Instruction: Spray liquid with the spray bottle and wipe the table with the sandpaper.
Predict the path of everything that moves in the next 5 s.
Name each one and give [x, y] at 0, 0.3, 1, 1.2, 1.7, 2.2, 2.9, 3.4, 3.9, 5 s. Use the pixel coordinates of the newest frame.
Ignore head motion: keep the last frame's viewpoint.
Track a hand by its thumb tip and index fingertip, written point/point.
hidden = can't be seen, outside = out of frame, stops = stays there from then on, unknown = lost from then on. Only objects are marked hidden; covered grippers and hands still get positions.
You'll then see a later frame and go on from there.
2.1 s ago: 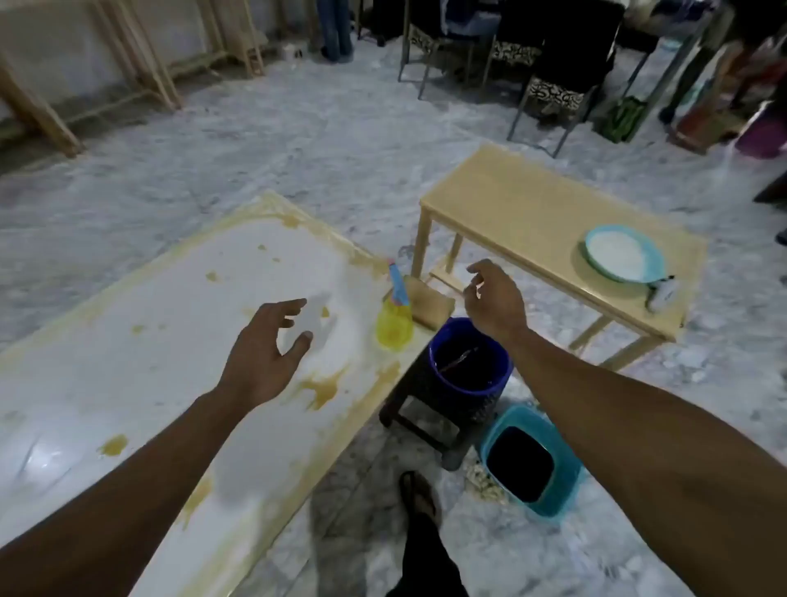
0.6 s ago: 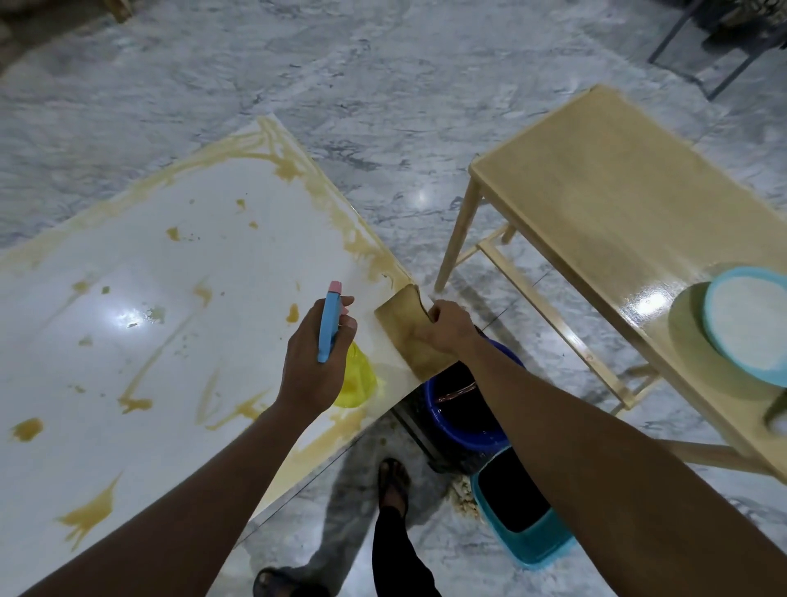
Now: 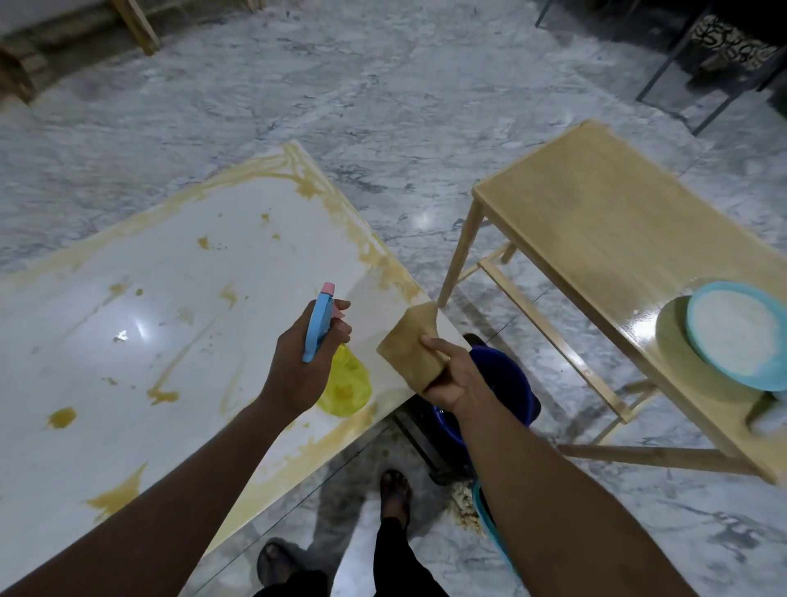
yellow spray bottle with blue head: [338, 363] [267, 393] outside outside outside outside [66, 281] [126, 236] [158, 241] [194, 370]
folded brown sandpaper: [411, 347] [373, 341] [189, 286] [136, 288] [119, 280] [121, 267] [259, 238] [229, 140] [268, 202] [348, 333]
left hand: [341, 327]/[343, 319] [278, 342]/[286, 335] [45, 384]/[72, 344] outside/[12, 344] outside outside [98, 247]/[119, 235] [136, 214]/[157, 215] [166, 222]/[185, 213] [219, 323]/[241, 311]
right hand: [411, 345]/[406, 344] [359, 351]/[360, 341] [181, 270]/[173, 272] [122, 262]/[103, 273] [79, 256]/[94, 260] [92, 239]/[102, 246] [245, 218]/[251, 228] [244, 151]/[239, 144] [250, 222]/[241, 201] [337, 364]/[318, 332]

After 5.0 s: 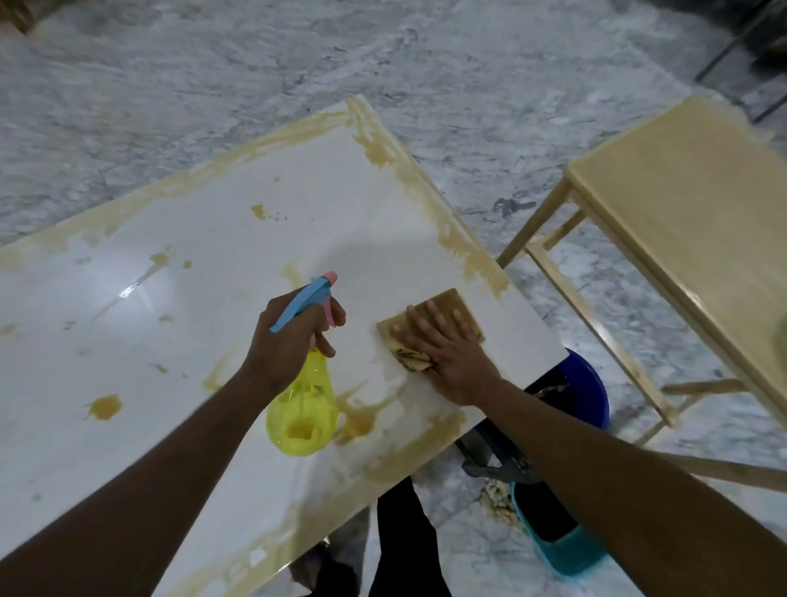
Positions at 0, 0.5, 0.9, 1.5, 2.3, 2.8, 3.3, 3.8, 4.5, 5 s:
yellow spray bottle with blue head: [306, 382] [292, 445] [238, 410] [197, 277] [196, 320] [225, 432] [240, 513] outside [59, 365] [75, 334]
folded brown sandpaper: [429, 327] [468, 351] [412, 260] [284, 114] [282, 235] [335, 331] [390, 421] [404, 361] [231, 173] [187, 215]
left hand: [320, 318]/[342, 304] [312, 375]/[333, 372] [246, 339]/[271, 299] [181, 220]/[204, 210] [180, 264]/[202, 250] [222, 369]/[248, 351] [251, 439]/[280, 413] [169, 512]/[198, 504] [45, 302]/[78, 285] [55, 281]/[85, 265]
right hand: [420, 363]/[401, 326] [468, 367]/[461, 361] [420, 243]/[409, 243] [280, 119]/[298, 136] [277, 268]/[254, 244] [328, 370]/[307, 335] [390, 463]/[360, 428] [413, 345]/[406, 344] [216, 153]/[233, 170] [163, 243]/[158, 218]

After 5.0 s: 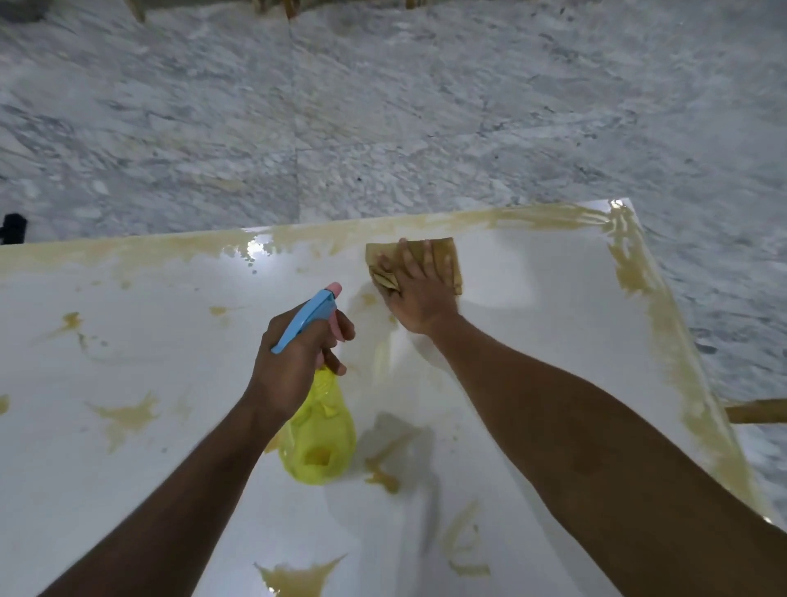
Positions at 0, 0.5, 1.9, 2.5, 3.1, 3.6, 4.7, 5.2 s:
yellow spray bottle with blue head: [318, 401] [299, 504] outside outside outside outside outside [171, 497]
folded brown sandpaper: [413, 267] [413, 359] outside [545, 586] outside outside [292, 458] [365, 235]
left hand: [325, 338]/[348, 322] [314, 426]/[338, 393] outside outside outside outside outside/[121, 582] [156, 416]/[193, 403]
right hand: [381, 287]/[384, 256] [386, 390]/[379, 351] outside outside/[556, 572] outside outside [315, 436]/[293, 429] [360, 247]/[377, 242]

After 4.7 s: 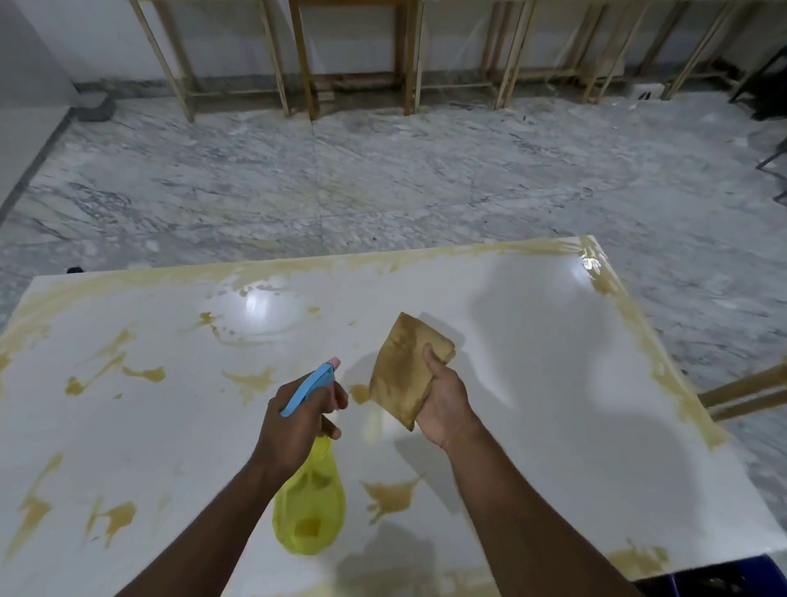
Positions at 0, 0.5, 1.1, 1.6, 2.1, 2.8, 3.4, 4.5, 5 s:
yellow spray bottle with blue head: [312, 474] [344, 380] [325, 423] [310, 557] outside [295, 531] [282, 425] outside outside
folded brown sandpaper: [407, 367] [421, 252] [401, 338] [420, 458] [437, 533] [413, 349] [352, 284] [346, 497] [348, 486]
left hand: [327, 401]/[345, 399] [336, 331]/[348, 333] [316, 369]/[336, 364] [313, 479]/[336, 480] outside/[332, 596] [295, 463]/[314, 460] [272, 383]/[291, 376] [200, 565]/[228, 557] outside
right hand: [425, 346]/[402, 354] [421, 259]/[428, 259] [386, 359]/[376, 329] [404, 494]/[389, 449] [435, 564]/[409, 534] [413, 325]/[409, 336] [329, 294]/[323, 274] [320, 527]/[310, 483] [345, 470]/[343, 471]

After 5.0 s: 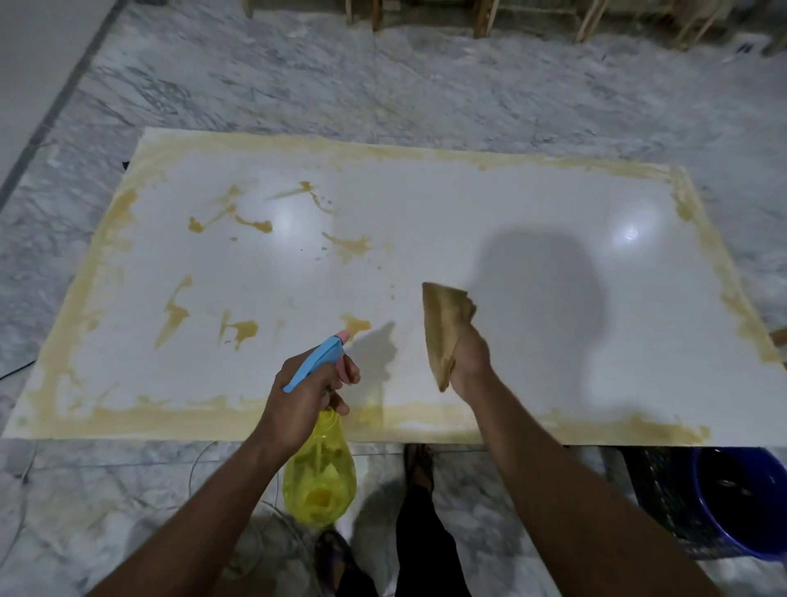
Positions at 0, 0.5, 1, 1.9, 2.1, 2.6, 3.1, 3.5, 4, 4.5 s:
yellow spray bottle with blue head: [322, 446] [313, 296] [310, 238] [277, 369] [260, 412] [253, 496] [266, 473] [287, 393] [280, 270] [246, 247]
folded brown sandpaper: [444, 330] [444, 178] [392, 173] [362, 289] [363, 327] [359, 375] [347, 309] [331, 262] [337, 200] [326, 169]
left hand: [333, 376]/[348, 382] [305, 247]/[326, 247] [304, 199]/[319, 200] [272, 314]/[292, 306] [258, 355]/[277, 348] [259, 417]/[279, 412] [277, 378]/[301, 360] [286, 313]/[306, 318] [272, 226]/[289, 221] [226, 206]/[245, 211]
right hand: [447, 313]/[437, 321] [450, 156]/[447, 167] [366, 171]/[373, 156] [341, 306]/[333, 276] [340, 345]/[331, 311] [346, 382]/[345, 364] [362, 271]/[336, 292] [347, 226]/[321, 249] [342, 166]/[329, 194] [296, 173]/[301, 160]

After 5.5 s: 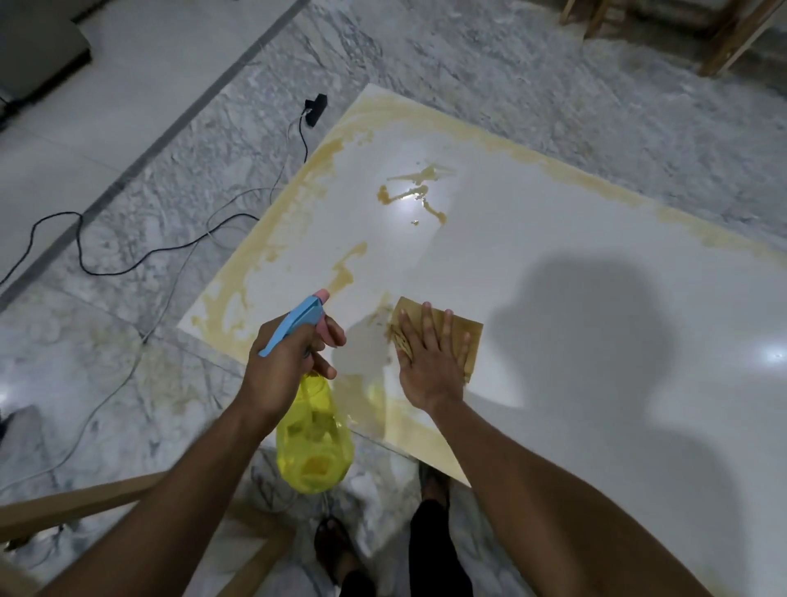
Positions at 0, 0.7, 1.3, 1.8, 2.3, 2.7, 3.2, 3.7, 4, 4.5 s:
yellow spray bottle with blue head: [314, 410] [304, 388] [350, 216] [331, 216] [255, 316] [205, 412] [227, 408] [290, 232] [294, 216] [238, 283]
folded brown sandpaper: [437, 337] [446, 295] [478, 119] [438, 185] [382, 272] [352, 344] [390, 288] [436, 127] [410, 145] [353, 208]
left hand: [316, 338]/[331, 347] [315, 314]/[333, 322] [361, 164]/[373, 180] [342, 162]/[355, 177] [263, 251]/[280, 262] [210, 338]/[235, 344] [235, 333]/[259, 340] [299, 177]/[313, 192] [292, 167]/[308, 178] [230, 227]/[248, 227]
right hand: [404, 346]/[408, 310] [457, 264]/[445, 282] [477, 114]/[483, 123] [408, 185]/[413, 162] [349, 280]/[351, 250] [317, 350]/[319, 320] [401, 254]/[386, 275] [439, 97]/[429, 126] [382, 135]/[394, 128] [323, 218]/[328, 189]

